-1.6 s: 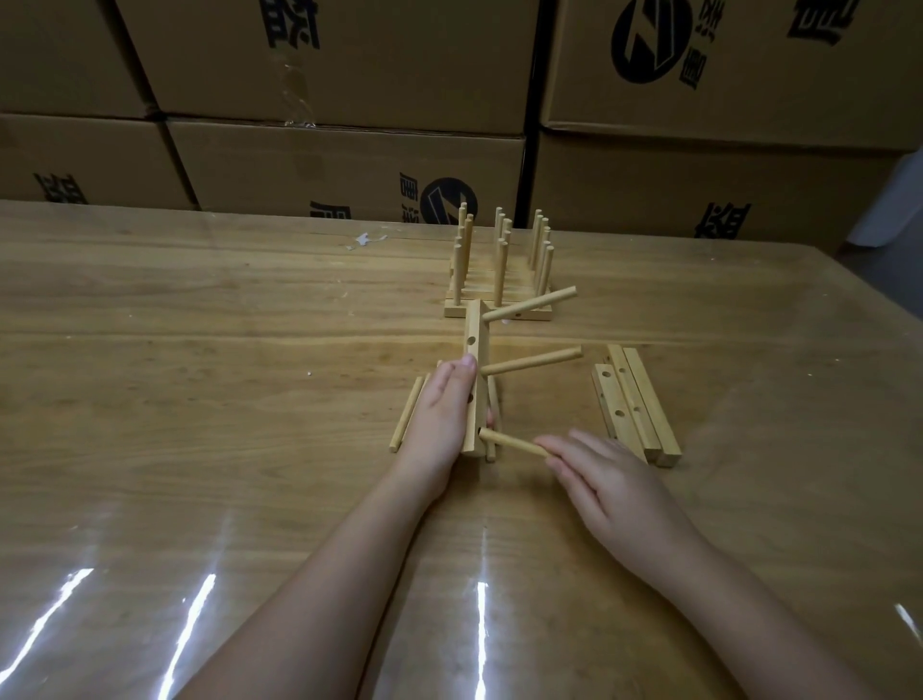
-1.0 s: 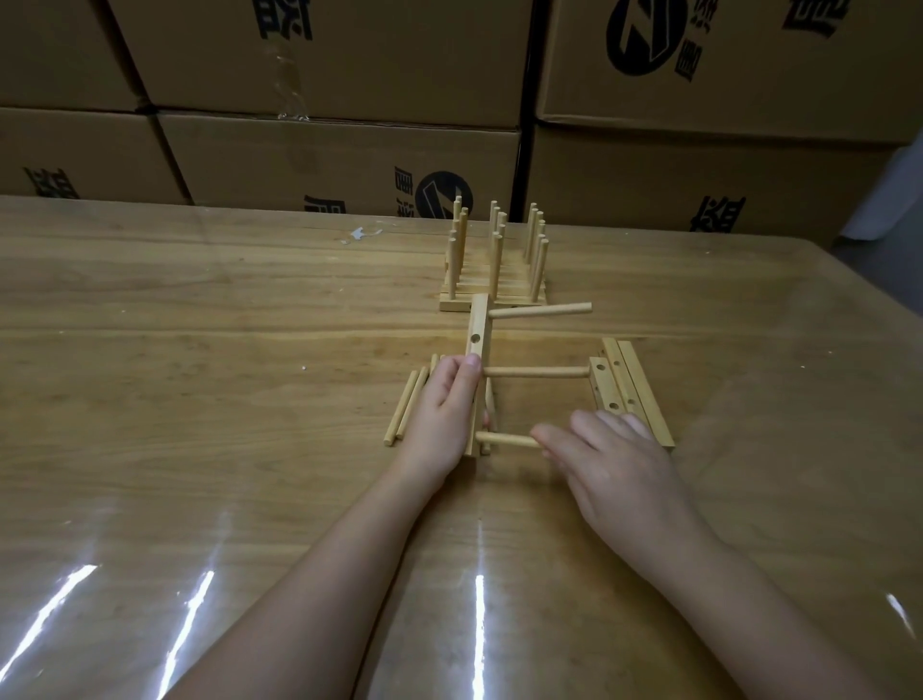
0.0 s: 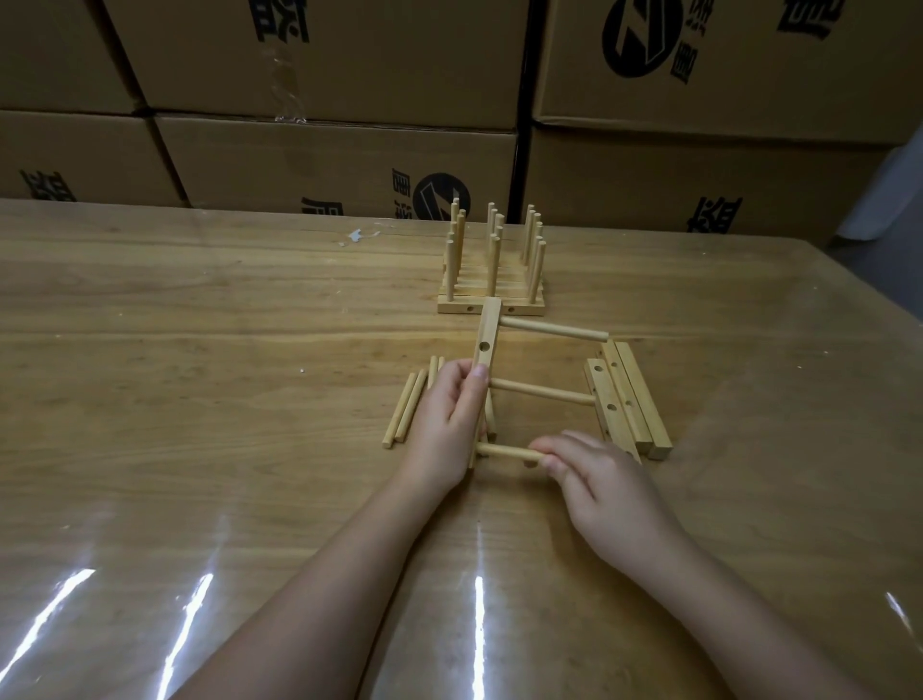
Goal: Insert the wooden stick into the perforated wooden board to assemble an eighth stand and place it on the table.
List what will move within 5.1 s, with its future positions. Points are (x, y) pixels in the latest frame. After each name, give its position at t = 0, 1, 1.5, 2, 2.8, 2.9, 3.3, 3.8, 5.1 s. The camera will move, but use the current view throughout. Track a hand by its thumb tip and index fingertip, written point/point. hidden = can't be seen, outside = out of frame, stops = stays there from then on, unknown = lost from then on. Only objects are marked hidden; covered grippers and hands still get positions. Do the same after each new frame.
perforated wooden bar: (482, 381) (502, 388) (512, 389) (497, 381) (500, 387) (500, 387) (502, 389) (511, 405) (520, 424)
round wooden stick: (554, 329) (582, 342) (598, 350) (568, 325) (574, 331) (576, 332) (578, 338) (598, 366) (609, 399)
round wooden stick: (544, 391) (565, 405) (574, 415) (560, 389) (564, 392) (565, 392) (569, 398) (580, 421) (587, 454)
round wooden stick: (529, 455) (535, 466) (538, 476) (541, 454) (554, 461) (555, 460) (556, 465) (555, 488) (552, 516)
left hand: (481, 367)/(493, 382) (506, 375)/(512, 394) (514, 380)/(515, 388) (500, 369)/(506, 372) (506, 367)/(504, 333) (508, 370)/(506, 333) (511, 372)/(510, 340) (517, 391)/(529, 359) (531, 404)/(549, 372)
right hand: (542, 452)/(518, 443) (521, 461)/(528, 475) (517, 457)/(509, 458) (536, 444)/(539, 426) (605, 401)/(593, 386) (607, 402)/(594, 390) (634, 383)/(616, 371) (644, 377)/(622, 363) (616, 402)/(598, 411)

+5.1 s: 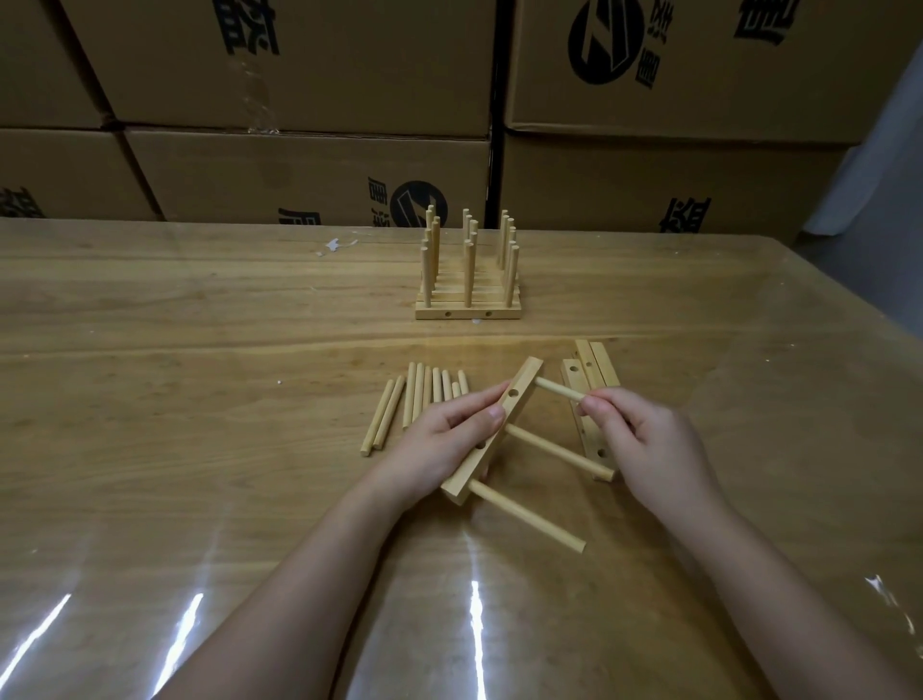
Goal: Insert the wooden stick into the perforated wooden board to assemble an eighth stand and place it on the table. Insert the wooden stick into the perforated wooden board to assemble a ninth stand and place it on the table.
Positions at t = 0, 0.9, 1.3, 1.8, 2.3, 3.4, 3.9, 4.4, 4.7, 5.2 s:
perforated wooden bar: (495, 427) (459, 371) (487, 391) (524, 387) (503, 372) (460, 331) (461, 323) stops
round wooden stick: (581, 398) (462, 274) (434, 316) (468, 328) (441, 326) (413, 299) (417, 288) stops
round wooden stick: (561, 453) (504, 329) (504, 334) (533, 335) (504, 325) (461, 300) (462, 288) stops
round wooden stick: (528, 517) (552, 380) (575, 348) (598, 337) (566, 320) (507, 299) (507, 287) stops
perforated wooden bar: (607, 369) (607, 369) (607, 369) (607, 369) (607, 369) (607, 369) (607, 369) (625, 376) (631, 379) (651, 394)
left hand: (505, 406)/(522, 374) (471, 368)/(470, 363) (490, 395)/(492, 380) (470, 387)/(461, 355) (441, 382)/(436, 358) (418, 329)/(408, 317) (435, 319)/(405, 315) (435, 316)/(406, 310) (414, 320)/(398, 300) (443, 392)/(457, 379)
right hand: (589, 401)/(572, 411) (588, 394)/(554, 384) (555, 411)/(558, 392) (591, 396)/(596, 374) (578, 405)/(578, 379) (578, 402)/(572, 400) (600, 398)/(601, 377) (622, 401)/(620, 380) (619, 395)/(615, 388) (661, 387)/(654, 374)

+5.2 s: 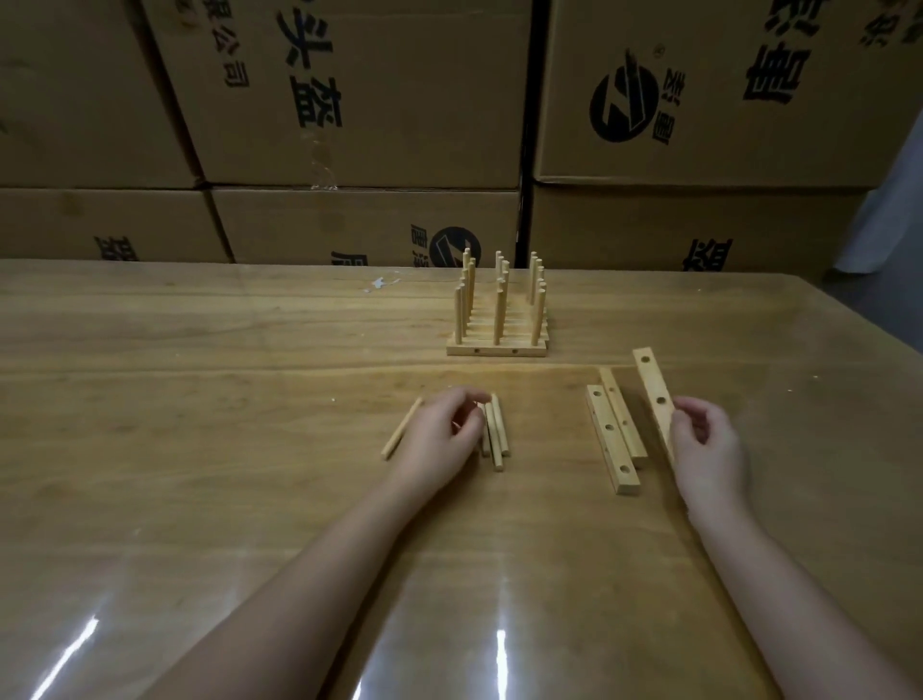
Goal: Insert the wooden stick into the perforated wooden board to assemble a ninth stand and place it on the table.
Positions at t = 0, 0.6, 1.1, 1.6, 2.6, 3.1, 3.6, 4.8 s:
perforated wooden bar: (663, 408) (483, 426) (453, 401) (442, 398) (484, 403) (488, 401) (491, 405) (482, 399)
round wooden stick: (500, 424) (500, 424) (500, 424) (527, 429) (555, 399) (568, 403) (573, 409) (559, 386)
left hand: (478, 409)/(490, 398) (482, 404)/(513, 419) (462, 384)/(495, 405) (449, 383)/(485, 398) (487, 403)/(504, 389) (493, 409)/(508, 388) (500, 414)/(511, 386) (485, 400)/(500, 389)
right hand: (679, 410)/(672, 398) (503, 422)/(499, 414) (508, 442)/(500, 416) (510, 447)/(510, 439) (556, 407)/(551, 400) (567, 406)/(564, 392) (568, 407)/(564, 395) (587, 395)/(582, 383)

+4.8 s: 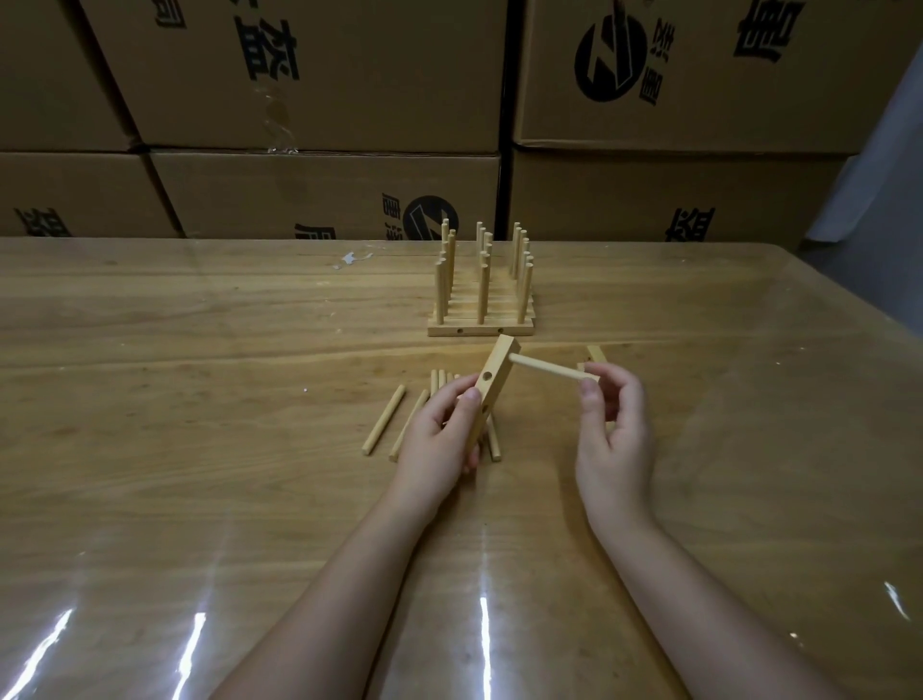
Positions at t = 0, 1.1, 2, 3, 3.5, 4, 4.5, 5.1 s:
perforated wooden bar: (482, 397) (451, 391) (484, 401) (489, 408) (483, 405) (482, 407) (484, 405) (434, 377)
round wooden stick: (554, 369) (473, 309) (513, 327) (529, 327) (518, 323) (523, 325) (516, 321) (402, 292)
round wooden stick: (490, 432) (537, 389) (546, 395) (544, 393) (537, 385) (539, 386) (537, 384) (442, 323)
round wooden stick: (474, 410) (474, 410) hidden hidden hidden hidden hidden (493, 403)
left hand: (475, 388)/(491, 376) (442, 379)/(466, 379) (484, 408)/(475, 380) (488, 407)/(492, 385) (482, 403)/(492, 385) (482, 404)/(496, 386) (480, 400)/(492, 382) (424, 373)/(437, 362)
right hand: (587, 380)/(581, 367) (542, 409)/(538, 391) (564, 404)/(536, 388) (578, 383)/(581, 348) (584, 375)/(577, 365) (586, 381)/(571, 372) (585, 382)/(577, 361) (496, 445)/(490, 415)

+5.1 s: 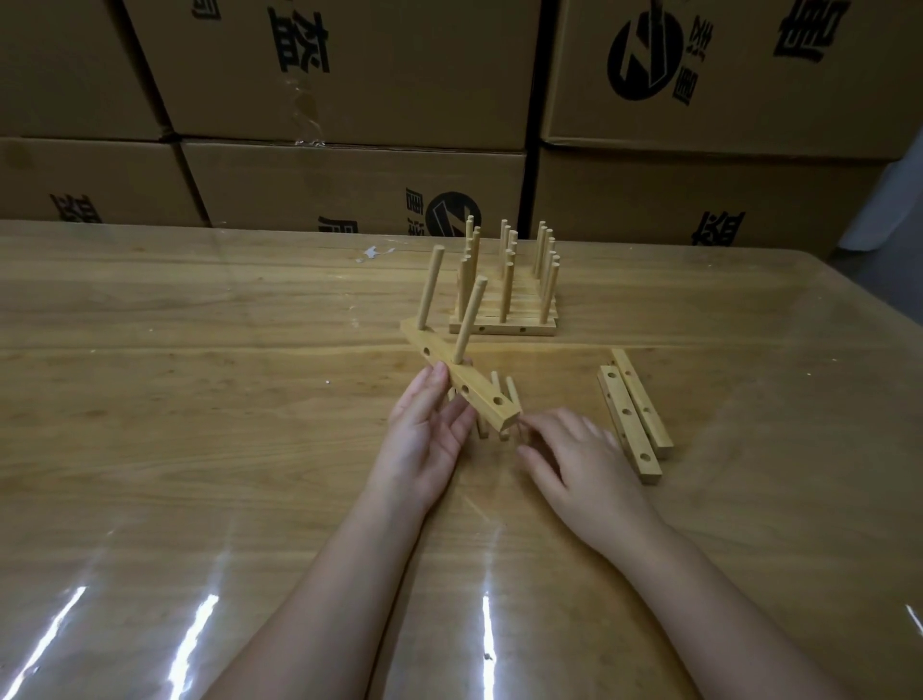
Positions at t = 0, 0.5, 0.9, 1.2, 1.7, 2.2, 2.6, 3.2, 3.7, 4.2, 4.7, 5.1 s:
perforated wooden bar: (459, 374) (461, 376) (451, 368) (457, 369) (466, 376) (474, 378) (483, 380) (484, 381) (484, 383) (485, 380) (489, 385) (539, 377)
round wooden stick: (430, 287) (443, 288) (422, 287) (432, 287) (448, 288) (470, 296) (488, 304) (487, 305) (488, 305) (479, 297) (443, 313) (483, 319)
round wooden stick: (470, 320) (482, 324) (469, 322) (482, 325) (498, 332) (516, 346) (531, 356) (530, 356) (531, 359) (524, 350) (501, 329) (543, 324)
round wooden stick: (516, 403) (559, 418) (564, 389) (566, 392) (568, 394) (574, 398) (570, 404) (571, 404) (573, 405) (571, 398) (563, 345) (605, 328)
left hand: (449, 370)/(461, 359) (455, 371)/(467, 360) (448, 365)/(456, 359) (452, 366)/(458, 355) (461, 369)/(471, 364) (474, 375)/(478, 365) (482, 381)/(490, 368) (482, 382)/(491, 367) (483, 385)/(494, 372) (481, 378)/(494, 367) (483, 380)/(492, 374) (466, 372)/(484, 365)
right hand: (518, 444)/(512, 414) (565, 421)/(564, 413) (593, 382)/(580, 379) (592, 383)/(578, 383) (589, 383)/(580, 381) (585, 384)/(586, 383) (575, 392)/(573, 389) (570, 394)/(571, 393) (573, 397)/(574, 393) (570, 399)/(578, 373) (558, 404)/(559, 386) (623, 379)/(615, 365)

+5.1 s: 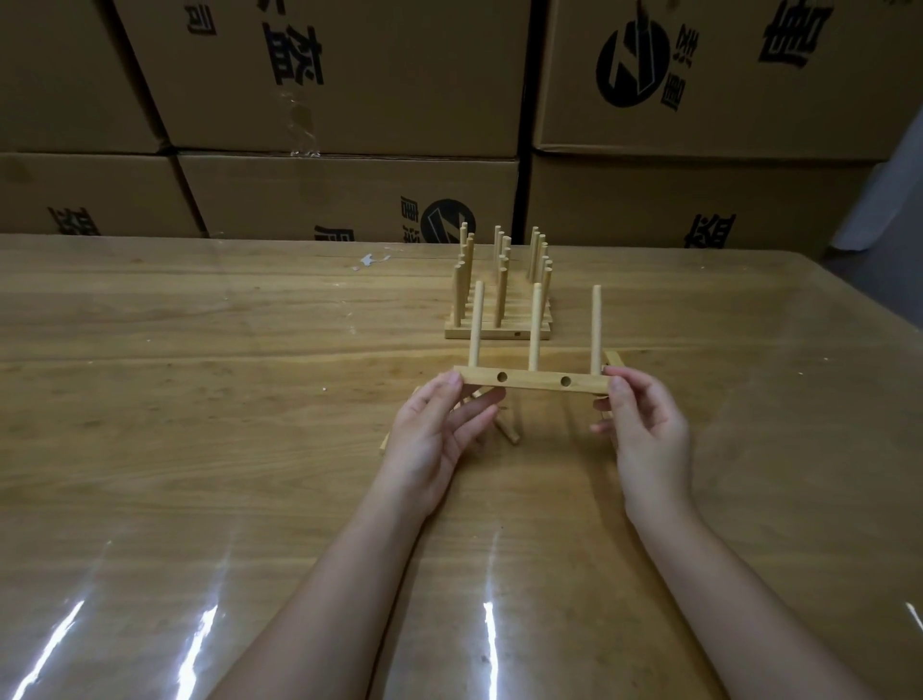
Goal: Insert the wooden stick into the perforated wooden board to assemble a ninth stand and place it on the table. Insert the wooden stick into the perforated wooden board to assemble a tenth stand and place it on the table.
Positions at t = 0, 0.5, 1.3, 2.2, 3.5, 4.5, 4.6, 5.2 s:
perforated wooden bar: (532, 380) (534, 386) (500, 335) (497, 339) (504, 335) stops
round wooden stick: (476, 323) (478, 328) (443, 295) (459, 304) (467, 298) stops
round wooden stick: (535, 328) (536, 330) (495, 289) (499, 306) (506, 300) stops
round wooden stick: (596, 331) (596, 333) (545, 282) (540, 307) (545, 302) stops
perforated wooden bar: (614, 359) (614, 359) (614, 359) (614, 359) (614, 359) (620, 384) (623, 376) (549, 393)
left hand: (461, 376)/(479, 369) (468, 389)/(465, 364) (443, 346)/(439, 329) (458, 342)/(443, 328) (452, 337)/(445, 322) (508, 403)/(522, 401) (497, 397)/(512, 398) (508, 383)/(517, 396)
right hand: (615, 380)/(607, 367) (614, 387)/(602, 372) (601, 392)/(599, 374) (590, 403)/(575, 394) (592, 407)/(581, 394) (622, 411)/(619, 381) (633, 401)/(628, 373) (587, 390)/(574, 372)

